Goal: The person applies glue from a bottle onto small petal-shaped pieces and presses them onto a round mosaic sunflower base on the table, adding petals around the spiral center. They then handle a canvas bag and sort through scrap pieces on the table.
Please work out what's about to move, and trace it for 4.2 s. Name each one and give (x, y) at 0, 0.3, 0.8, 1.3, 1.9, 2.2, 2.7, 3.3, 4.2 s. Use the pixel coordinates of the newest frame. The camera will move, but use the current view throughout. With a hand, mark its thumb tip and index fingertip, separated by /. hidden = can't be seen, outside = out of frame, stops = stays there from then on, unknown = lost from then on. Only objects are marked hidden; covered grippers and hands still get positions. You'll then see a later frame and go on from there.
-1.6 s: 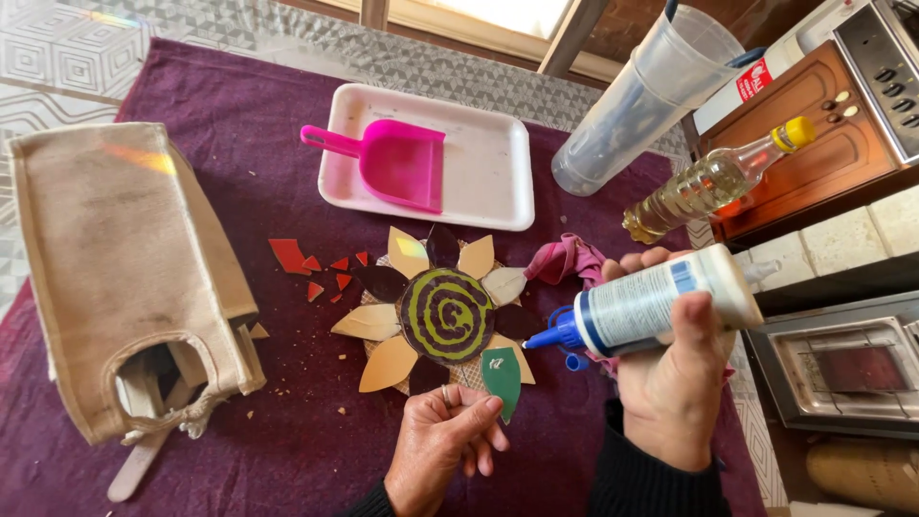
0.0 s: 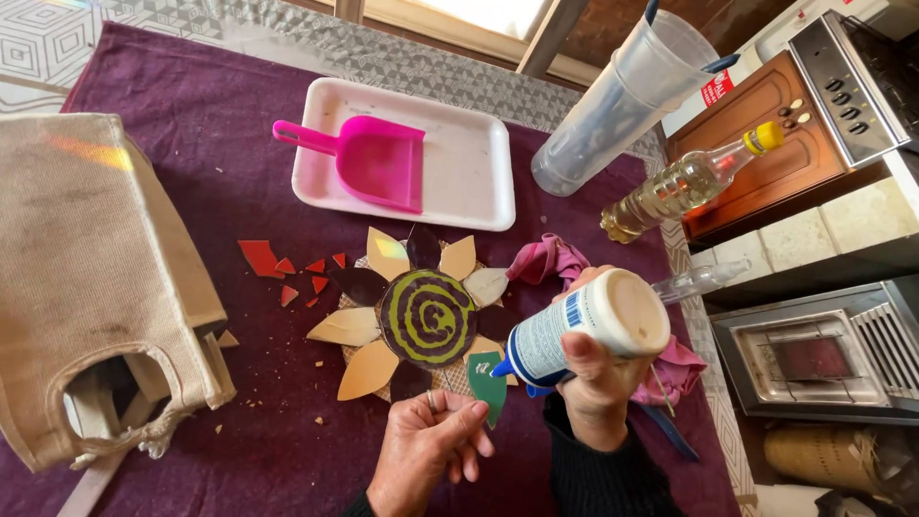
white glue bottle with blue nozzle: (583, 329) (576, 339) (569, 340) (564, 338) (557, 339) (557, 342) (555, 338) (581, 310) (602, 279)
right hand: (569, 336)/(583, 289) (556, 344)/(573, 304) (562, 377)/(567, 304) (558, 382)/(562, 305) (543, 385)/(563, 300) (540, 385)/(558, 308) (551, 377)/(583, 288) (605, 305)/(577, 269) (603, 270)/(605, 234)

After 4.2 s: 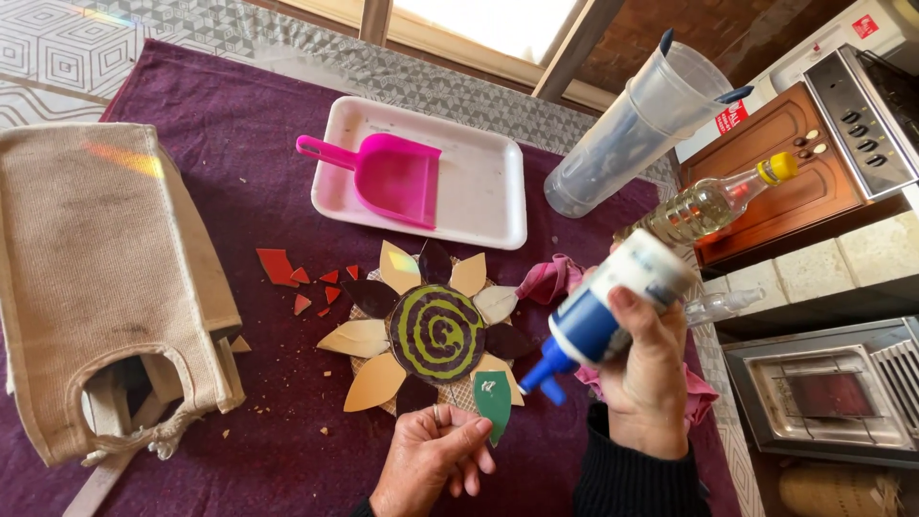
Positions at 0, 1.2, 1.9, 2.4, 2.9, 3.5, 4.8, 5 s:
white glue bottle with blue nozzle: (615, 302) (628, 320) (591, 336) (585, 343) (582, 345) (583, 345) (614, 339) (596, 340)
right hand: (616, 293)/(618, 259) (649, 296)/(637, 266) (647, 335)/(588, 300) (631, 363)/(590, 308) (619, 367)/(587, 311) (620, 359)/(583, 309) (634, 336)/(619, 296) (612, 341)/(603, 303)

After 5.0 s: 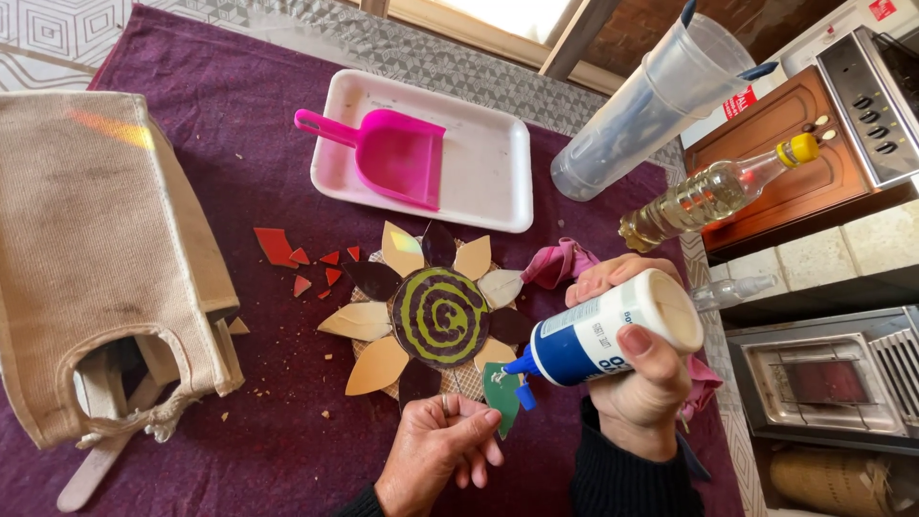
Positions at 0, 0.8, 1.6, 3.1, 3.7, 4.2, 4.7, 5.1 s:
white glue bottle with blue nozzle: (610, 330) (600, 341) (603, 336) (600, 331) (613, 338) (647, 332) (614, 296) (623, 300)
cream petal piece with green back: (501, 395) (500, 394) (499, 391) (499, 393) (498, 384) (488, 370) (484, 365) (490, 373)
left hand: (492, 410)/(492, 423) (493, 409)/(491, 423) (491, 409)/(490, 423) (491, 408)/(490, 422) (487, 404)/(484, 416) (475, 388)/(475, 403) (472, 386)/(471, 400) (476, 395)/(475, 407)
right hand: (629, 333)/(618, 292) (668, 356)/(604, 299) (679, 356)/(609, 300) (681, 332)/(607, 288) (692, 304)/(631, 304) (684, 298)/(657, 297) (616, 269)/(609, 265) (632, 282)/(652, 265)

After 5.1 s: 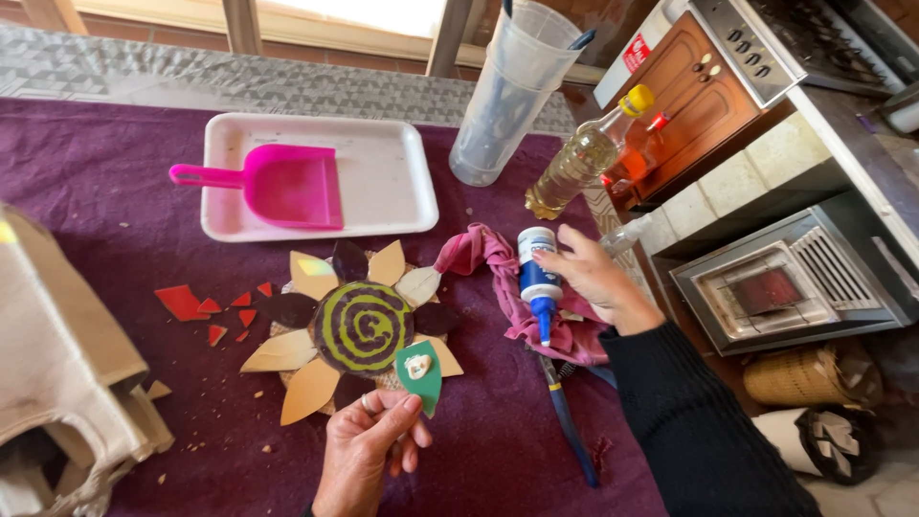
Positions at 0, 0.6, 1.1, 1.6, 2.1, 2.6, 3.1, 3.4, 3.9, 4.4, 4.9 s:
cream petal piece with green back: (419, 373) (429, 387) (445, 419) (414, 400) (410, 392) (406, 388) stops
left hand: (409, 398)/(413, 409) (422, 411)/(432, 421) (442, 453)/(453, 461) (336, 455)/(324, 416) (346, 428)/(345, 394) (361, 433)/(368, 393) (359, 439)/(376, 378) (366, 437)/(379, 377) (364, 430)/(374, 371) (377, 426)/(377, 365) (382, 426)/(378, 367)
right hand: (538, 252)/(559, 231) (503, 418)/(493, 396) (476, 455)/(470, 439) (440, 417)/(442, 406) (428, 423)/(424, 410) (425, 419)/(419, 413) (426, 418)/(414, 408) (427, 425)/(415, 409) (428, 428)/(413, 406) (426, 426)/(412, 404) (411, 434)/(432, 417)

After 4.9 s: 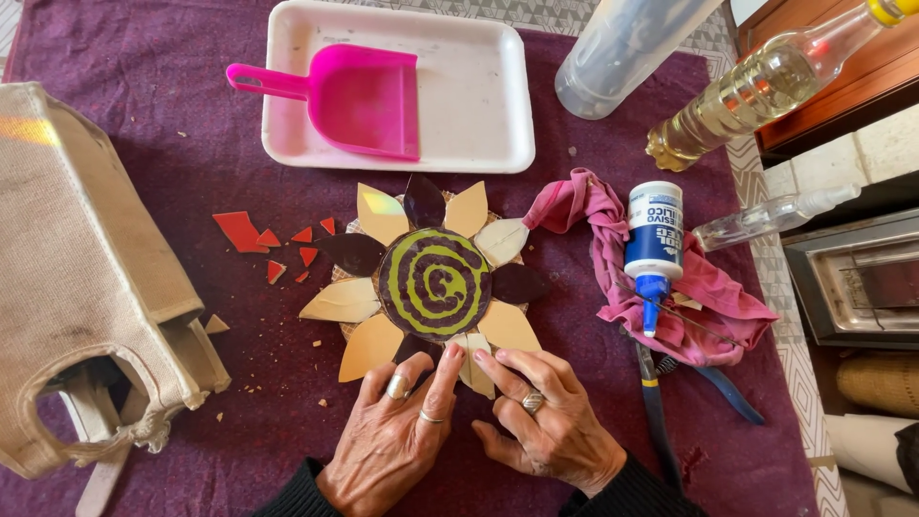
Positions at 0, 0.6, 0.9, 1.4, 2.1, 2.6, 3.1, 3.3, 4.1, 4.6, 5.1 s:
left hand: (446, 402)/(453, 345) (439, 402)/(451, 343) (435, 400)/(448, 341) (432, 403)/(448, 346) (423, 413)/(447, 343) (433, 412)/(440, 345) (425, 413)/(442, 347) (429, 414)/(441, 349) (435, 424)/(439, 401) (440, 431)/(443, 406) (440, 430)/(444, 401)
right hand: (477, 417)/(505, 406) (474, 417)/(502, 413) (474, 415)/(501, 413) (477, 404)/(501, 410) (466, 430)/(505, 423) (464, 421)/(499, 422) (457, 433)/(499, 421) (458, 426)/(492, 412) (456, 422)/(489, 407) (458, 415)/(482, 401) (460, 423)/(492, 422)

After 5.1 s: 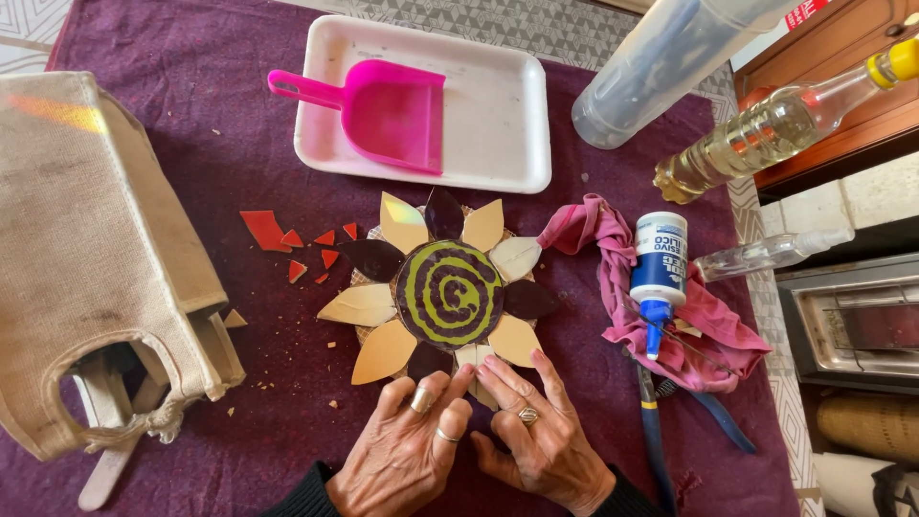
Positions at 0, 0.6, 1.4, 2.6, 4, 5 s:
left hand: (452, 434)/(459, 405) (445, 424)/(461, 373) (448, 428)/(459, 383) (427, 413)/(406, 408) (447, 394)/(421, 361) (419, 393)/(423, 362)
right hand: (473, 428)/(504, 429) (468, 431)/(503, 429) (464, 431)/(497, 425) (467, 425)/(491, 428) (675, 312)/(711, 281) (651, 261)/(664, 260)

